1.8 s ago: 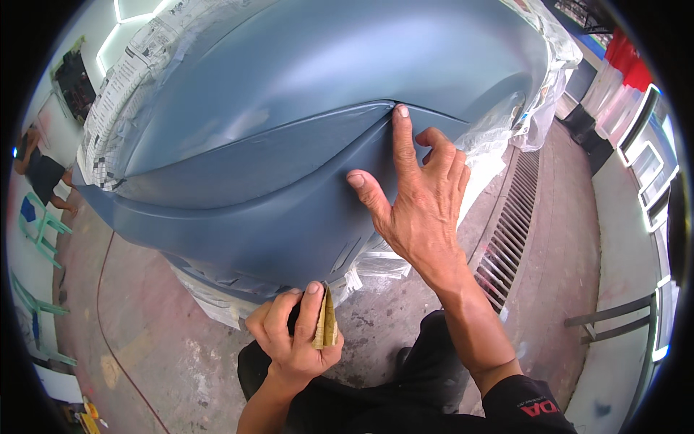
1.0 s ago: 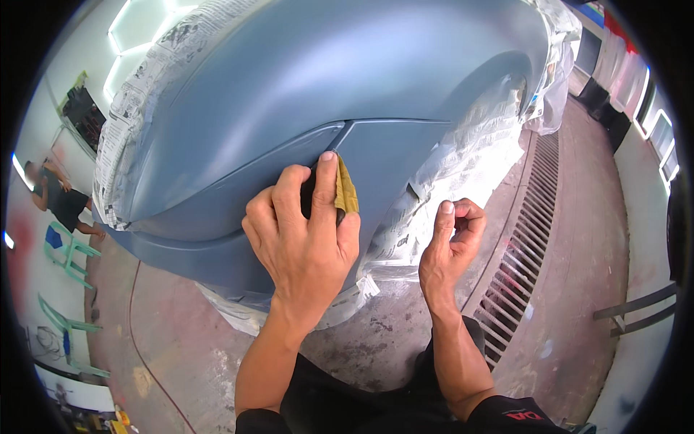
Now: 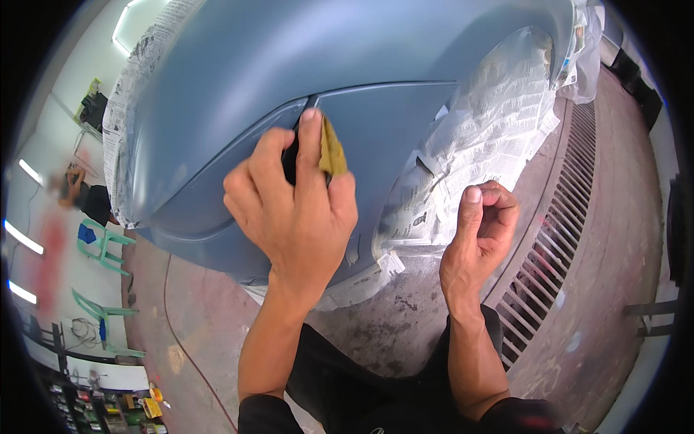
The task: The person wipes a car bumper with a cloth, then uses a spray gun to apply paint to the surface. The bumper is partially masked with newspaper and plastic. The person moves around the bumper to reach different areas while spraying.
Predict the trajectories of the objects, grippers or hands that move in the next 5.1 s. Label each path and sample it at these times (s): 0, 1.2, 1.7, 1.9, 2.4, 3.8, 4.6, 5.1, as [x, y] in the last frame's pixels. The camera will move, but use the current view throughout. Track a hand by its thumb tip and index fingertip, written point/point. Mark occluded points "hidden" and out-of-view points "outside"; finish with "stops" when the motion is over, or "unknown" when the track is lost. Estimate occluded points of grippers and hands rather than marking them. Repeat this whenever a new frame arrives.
black sanding block with yellow sandpaper: [325, 150] [311, 134] [313, 136] [313, 136] [460, 301] outside hidden hidden
left hand: [325, 166]/[313, 115] [312, 147]/[311, 111] [311, 149]/[316, 110] [312, 160]/[309, 113] [447, 283]/[465, 260] outside/[200, 426] [259, 378]/[262, 371] outside
right hand: [470, 190]/[478, 197] [476, 197]/[488, 202] [478, 200]/[490, 205] [475, 201]/[489, 206] [484, 202]/[489, 208] [383, 409]/[394, 395] unknown

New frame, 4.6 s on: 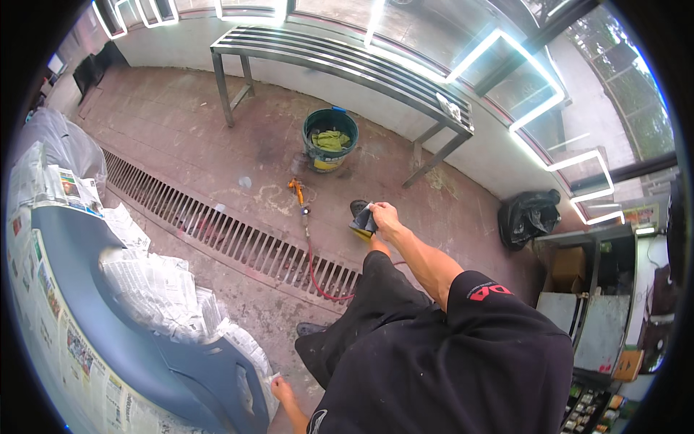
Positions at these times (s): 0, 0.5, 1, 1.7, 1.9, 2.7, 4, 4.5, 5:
black sanding block with yellow sandpaper: [363, 224] [352, 153] hidden hidden hidden hidden hidden hidden hidden
green cloth: [330, 140] [330, 140] [330, 140] [335, 144] [332, 141] [337, 137] [347, 120] [351, 115] [364, 118]
left hand: [278, 375]/[280, 374] [377, 325]/[371, 336] [373, 244]/[361, 252] [361, 152]/[351, 152] [351, 140]/[337, 137] [358, 125]/[339, 121] [350, 111]/[351, 113] [353, 115]/[353, 119] [357, 151]/[353, 154]
right hand: [369, 205]/[371, 205] [356, 136]/[358, 138] [355, 137]/[358, 137] [340, 138]/[340, 137] [340, 128]/[344, 129] [345, 119]/[340, 128] [353, 132]/[351, 134] [354, 135]/[351, 130] [365, 127]/[368, 125]

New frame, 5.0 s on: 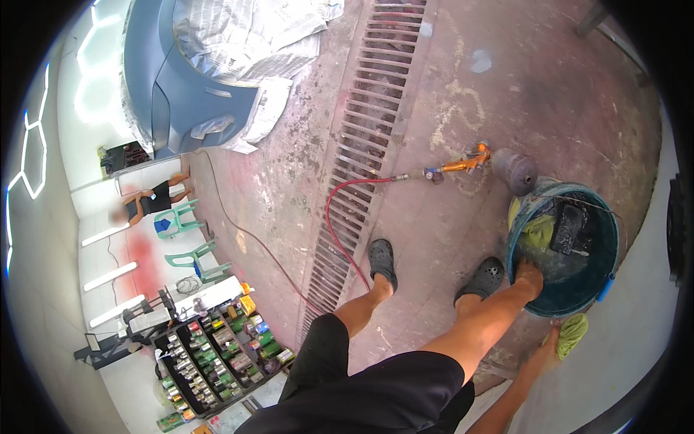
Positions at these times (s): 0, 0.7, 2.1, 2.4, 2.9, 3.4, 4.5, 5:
black sanding block with yellow sandpaper: hidden [555, 266] [226, 192] [254, 176] [290, 149] stops
green cloth: [571, 334] [569, 341] [209, 94] [239, 85] [211, 63] [192, 52] [202, 61] [212, 69]
left hand: [537, 281]/[537, 271] [538, 274]/[550, 253] [224, 194]/[229, 190] [251, 177]/[257, 176] [287, 149]/[293, 146] stops
right hand: [559, 324]/[564, 326] [583, 346]/[578, 344] [189, 68]/[194, 75] [222, 76]/[227, 69] [171, 79]/[179, 67] [159, 80]/[161, 68] [168, 82]/[168, 76] [172, 88]/[180, 77]

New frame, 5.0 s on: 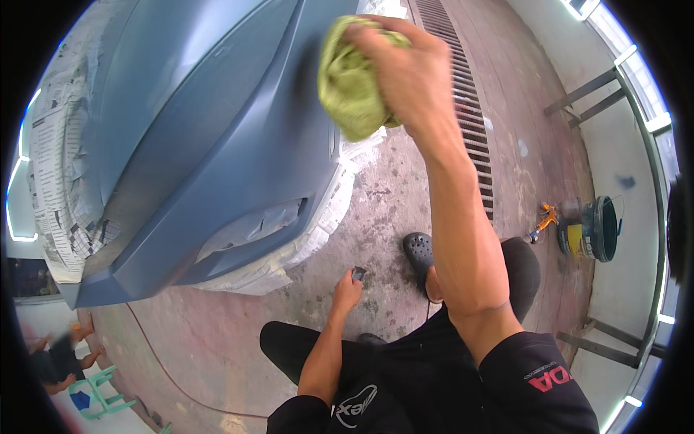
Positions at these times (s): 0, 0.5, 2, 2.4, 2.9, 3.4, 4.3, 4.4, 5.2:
black sanding block with yellow sandpaper: [358, 275] [357, 274] [372, 213] [391, 172] [285, 203] [228, 54] [344, 286] stops
green cloth: [354, 78] [435, 134] [443, 104] [422, 116] [418, 107] [407, 110] [338, 10] [333, 11] [312, 53]
left hand: [356, 277]/[352, 269] [363, 278]/[354, 265] [400, 189]/[400, 184] [445, 133]/[438, 131] [343, 108]/[356, 76] [274, 20]/[275, 3] [361, 262]/[350, 264] [359, 266]/[349, 268] [354, 275]/[344, 277]
right hand: [351, 31]/[360, 31] [472, 109]/[456, 105] [470, 66]/[455, 65] [445, 77]/[432, 78] [462, 70]/[442, 67] [449, 71]/[426, 72] outside outside [304, 34]/[313, 25]

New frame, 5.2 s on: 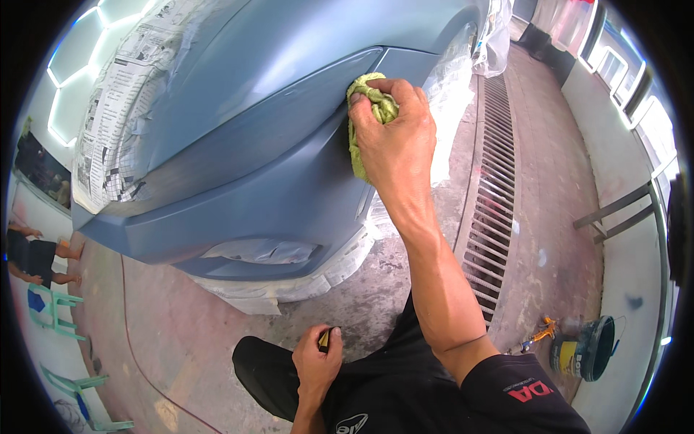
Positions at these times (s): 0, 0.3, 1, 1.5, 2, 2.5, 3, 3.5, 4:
black sanding block with yellow sandpaper: [324, 341] [322, 340] [344, 338] [354, 385] outside outside [577, 391] [589, 349] [589, 349]
green cloth: [367, 117] [383, 158] [412, 243] [455, 382] outside outside hidden hidden hidden
left hand: [336, 330]/[327, 328] [334, 332]/[326, 330] [334, 333]/[331, 320] [317, 402]/[322, 377] outside outside/[518, 433] [620, 377]/[613, 368] [551, 346]/[545, 329] [546, 349]/[546, 337]

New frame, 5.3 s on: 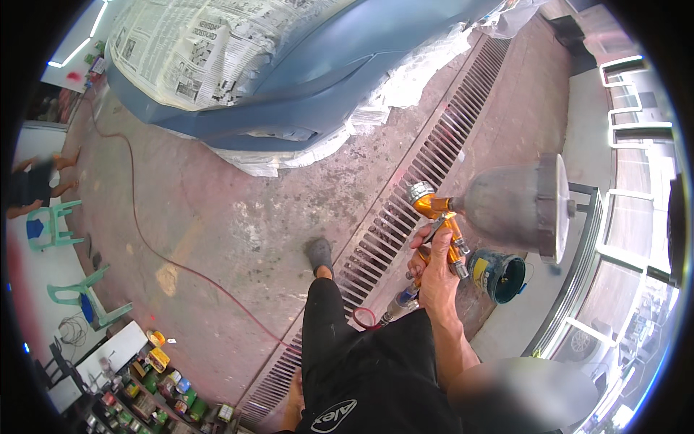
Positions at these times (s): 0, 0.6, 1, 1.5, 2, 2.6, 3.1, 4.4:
orange spray gun with grey cup: [442, 213] [433, 169] [422, 124] [401, 141] [395, 141] [393, 139] [402, 139] [401, 143]
left hand: [293, 365]/[309, 364] [296, 295]/[312, 297] [394, 191]/[395, 182] [378, 186]/[382, 184] [260, 226]/[253, 226] [277, 236]/[282, 242] [332, 139]/[344, 125] [332, 168]/[347, 158]
right hand: [446, 227]/[423, 233] [434, 176]/[412, 190] [430, 131]/[412, 137] [410, 150]/[394, 145] [401, 149]/[389, 146] [398, 149]/[388, 140] [405, 149]/[395, 140] [407, 151]/[394, 150]

